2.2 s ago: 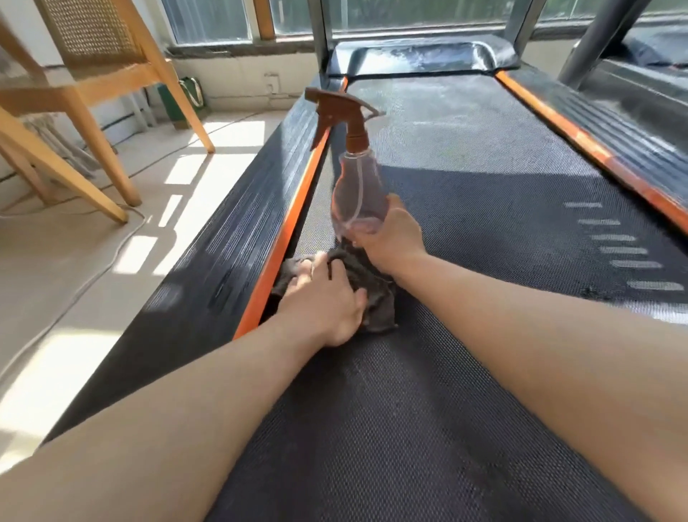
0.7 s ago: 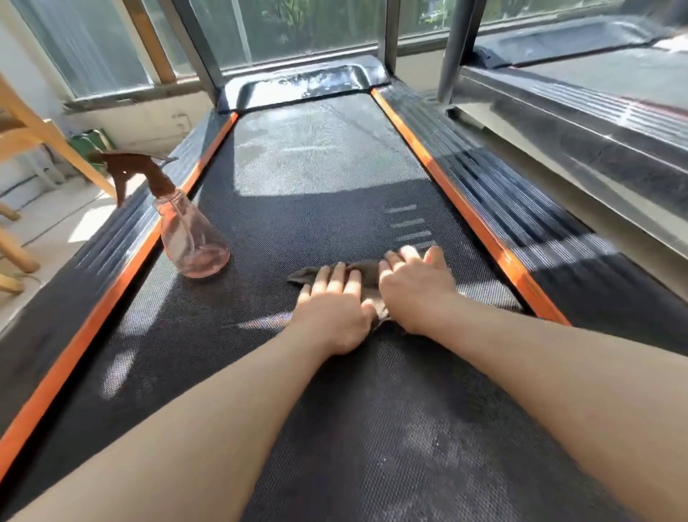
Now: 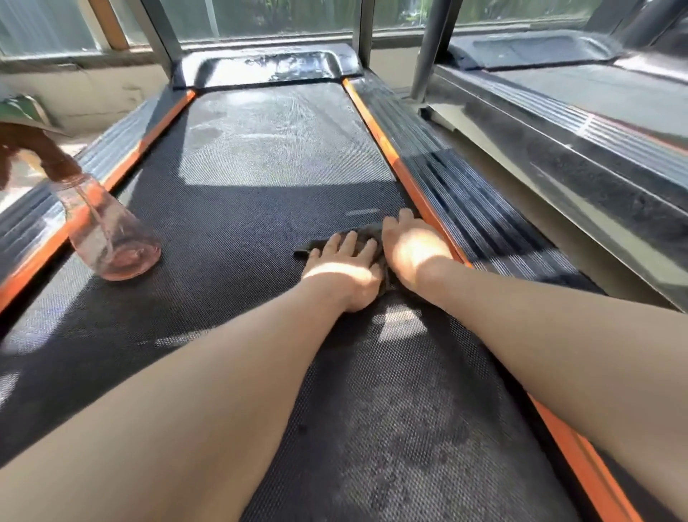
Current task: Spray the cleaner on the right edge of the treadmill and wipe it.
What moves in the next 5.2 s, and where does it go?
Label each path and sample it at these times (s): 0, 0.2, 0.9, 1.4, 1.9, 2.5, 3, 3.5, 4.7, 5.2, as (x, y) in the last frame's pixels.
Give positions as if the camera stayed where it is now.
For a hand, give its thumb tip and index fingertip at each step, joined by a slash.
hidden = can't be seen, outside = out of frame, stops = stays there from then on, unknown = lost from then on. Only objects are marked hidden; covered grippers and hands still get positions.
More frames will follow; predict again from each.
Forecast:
dark gray cleaning cloth: (368, 250) (383, 263) (483, 262) (513, 262) (490, 225) (551, 296) (419, 276) (482, 387) (209, 342) (378, 359)
left hand: (378, 263)/(370, 235) (396, 287)/(394, 252) (486, 248)/(478, 251) (518, 280)/(507, 251) (499, 237)/(481, 214) (594, 361)/(569, 306) (438, 289)/(430, 247) (476, 433)/(497, 407) (181, 361)/(195, 325) (360, 358)/(368, 334)
right hand: (398, 241)/(395, 223) (399, 255)/(392, 251) (504, 225)/(497, 232) (541, 291)/(530, 293) (511, 238)/(517, 210) (585, 317)/(580, 321) (429, 256)/(420, 233) (485, 398)/(493, 381) (214, 360)/(220, 312) (397, 366)/(402, 320)

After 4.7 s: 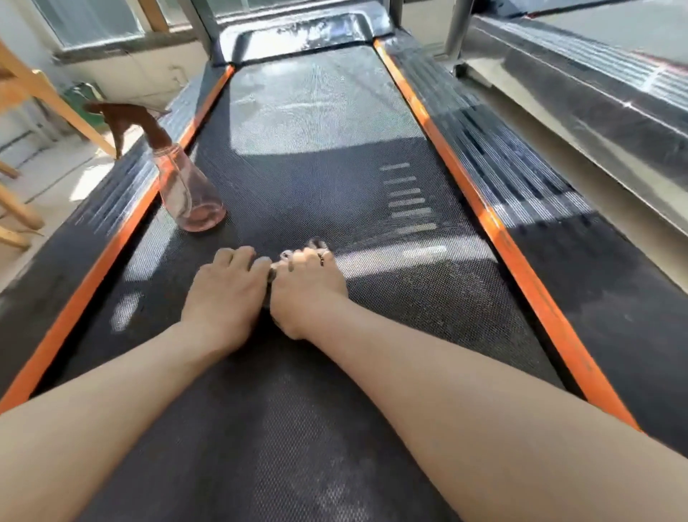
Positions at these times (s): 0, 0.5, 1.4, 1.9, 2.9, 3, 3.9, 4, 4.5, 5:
dark gray cleaning cloth: (274, 274) (408, 286) (239, 256) (204, 322) (230, 422) (228, 398) (233, 406) (235, 400) (226, 393) (227, 370)
left hand: (256, 287)/(263, 263) (394, 282)/(400, 266) (194, 296)/(189, 262) (204, 240)/(200, 277) (104, 490)/(103, 511) (125, 407)/(129, 423) (162, 389)/(157, 414) (160, 392)/(150, 407) (168, 426)/(178, 385) (106, 349)/(106, 344)
right hand: (280, 286)/(280, 253) (423, 289)/(428, 257) (272, 199)/(274, 209) (199, 299)/(190, 262) (352, 372)/(326, 395) (327, 308)/(301, 316) (245, 292)/(263, 290) (242, 281)/(265, 279) (254, 348)/(238, 341) (264, 289)/(261, 285)

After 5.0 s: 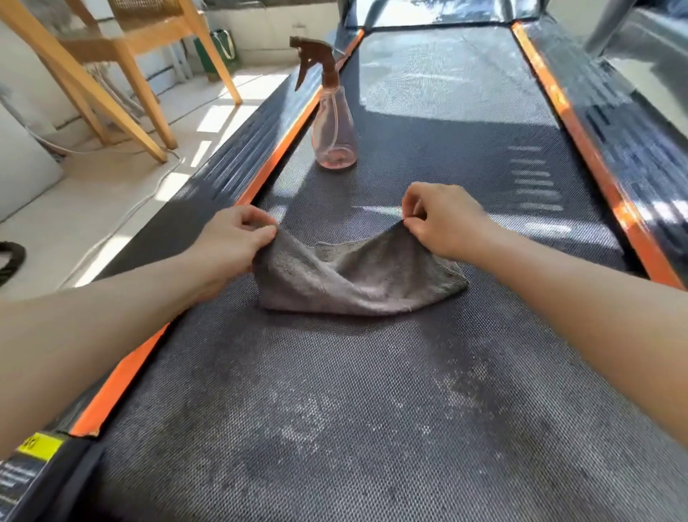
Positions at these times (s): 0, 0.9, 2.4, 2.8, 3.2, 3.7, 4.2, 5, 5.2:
dark gray cleaning cloth: (360, 274) (370, 188) (353, 205) (396, 235) (359, 254) (419, 280) (425, 279) (587, 397) (574, 366)
left hand: (279, 231)/(281, 227) (363, 193)/(351, 171) (343, 212)/(340, 185) (388, 235)/(388, 200) (344, 257)/(341, 222) (402, 286)/(398, 244) (398, 272)/(405, 239) (550, 437)/(583, 379) (545, 376)/(572, 327)
right hand: (405, 218)/(402, 214) (368, 196)/(381, 171) (352, 217)/(366, 189) (387, 255)/(401, 215) (347, 280)/(372, 238) (438, 295)/(437, 261) (433, 299)/(435, 263) (614, 451)/(602, 369) (574, 417)/(584, 350)

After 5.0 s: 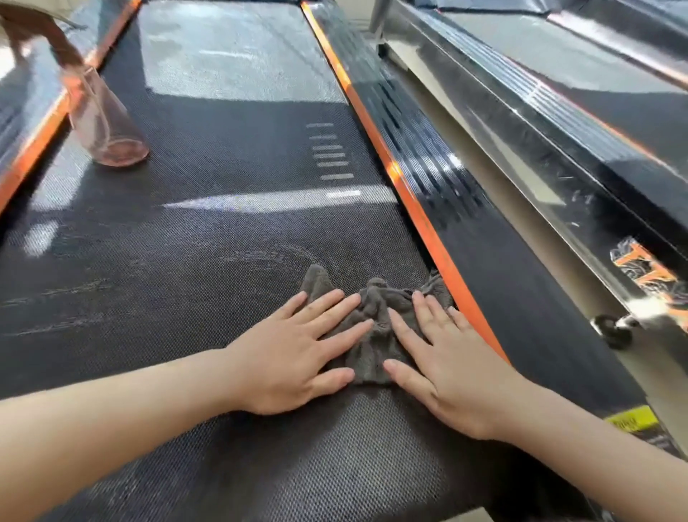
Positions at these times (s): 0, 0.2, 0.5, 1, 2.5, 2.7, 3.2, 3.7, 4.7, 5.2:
dark gray cleaning cloth: (375, 328) (368, 307) (354, 248) (349, 275) (454, 235) (439, 210) (441, 224) (503, 302) (592, 450) (479, 317)
left hand: (353, 371)/(373, 315) (347, 323)/(363, 275) (341, 269)/(344, 232) (331, 277)/(346, 243) (454, 244)/(448, 220) (439, 220)/(431, 197) (453, 238)/(436, 216) (506, 299)/(500, 264) outside/(595, 440) (473, 327)/(486, 281)
right hand: (389, 363)/(387, 301) (370, 347)/(377, 290) (352, 272)/(363, 235) (367, 277)/(367, 241) (462, 242)/(469, 206) (443, 214)/(450, 183) (460, 226)/(451, 199) (518, 296)/(497, 246) outside/(582, 433) (499, 313)/(474, 254)

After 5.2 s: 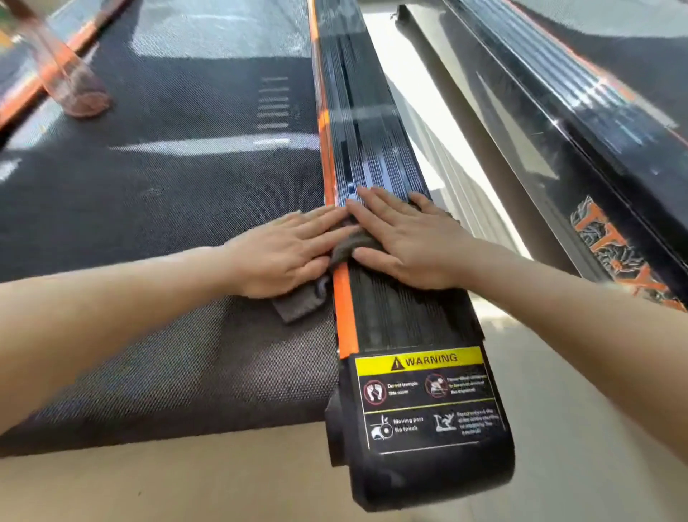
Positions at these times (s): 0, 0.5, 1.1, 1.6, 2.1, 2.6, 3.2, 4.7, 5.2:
dark gray cleaning cloth: (342, 253) (320, 313) (267, 221) (220, 329) outside outside (18, 360) (259, 258) (183, 211)
left hand: (329, 260)/(356, 218) (290, 338)/(310, 297) (232, 233)/(272, 212) (191, 332)/(229, 325) outside outside/(13, 295) outside/(31, 346) (225, 282)/(243, 249) (136, 178)/(142, 179)
right hand: (355, 248)/(349, 192) (319, 318)/(301, 261) (271, 243)/(277, 225) (234, 355)/(250, 320) outside outside/(3, 293) outside/(48, 351) (256, 250)/(277, 199) (208, 168)/(206, 167)

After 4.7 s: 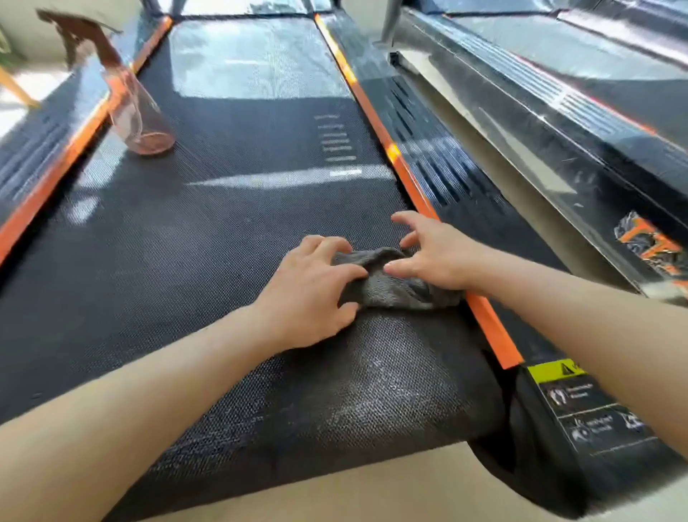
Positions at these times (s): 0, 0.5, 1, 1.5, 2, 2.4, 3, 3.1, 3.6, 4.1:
dark gray cleaning cloth: (382, 280) (353, 235) (374, 201) (347, 306) (366, 226) (316, 214) (172, 267) (252, 254) (61, 328) (236, 331)
left hand: (358, 305)/(364, 271) (307, 206)/(322, 206) (335, 146)/(311, 173) (342, 285)/(347, 256) (363, 219)/(377, 190) (294, 220)/(307, 223) (163, 255)/(167, 245) (254, 253)/(261, 236) (38, 331)/(56, 313) (229, 334)/(225, 291)
right hand: (381, 272)/(386, 223) (378, 195)/(382, 193) (398, 135)/(414, 139) (340, 297)/(353, 252) (356, 230)/(372, 189) (310, 216)/(334, 184) (167, 277)/(177, 227) (260, 267)/(269, 220) (47, 371)/(66, 288) (230, 360)/(248, 285)

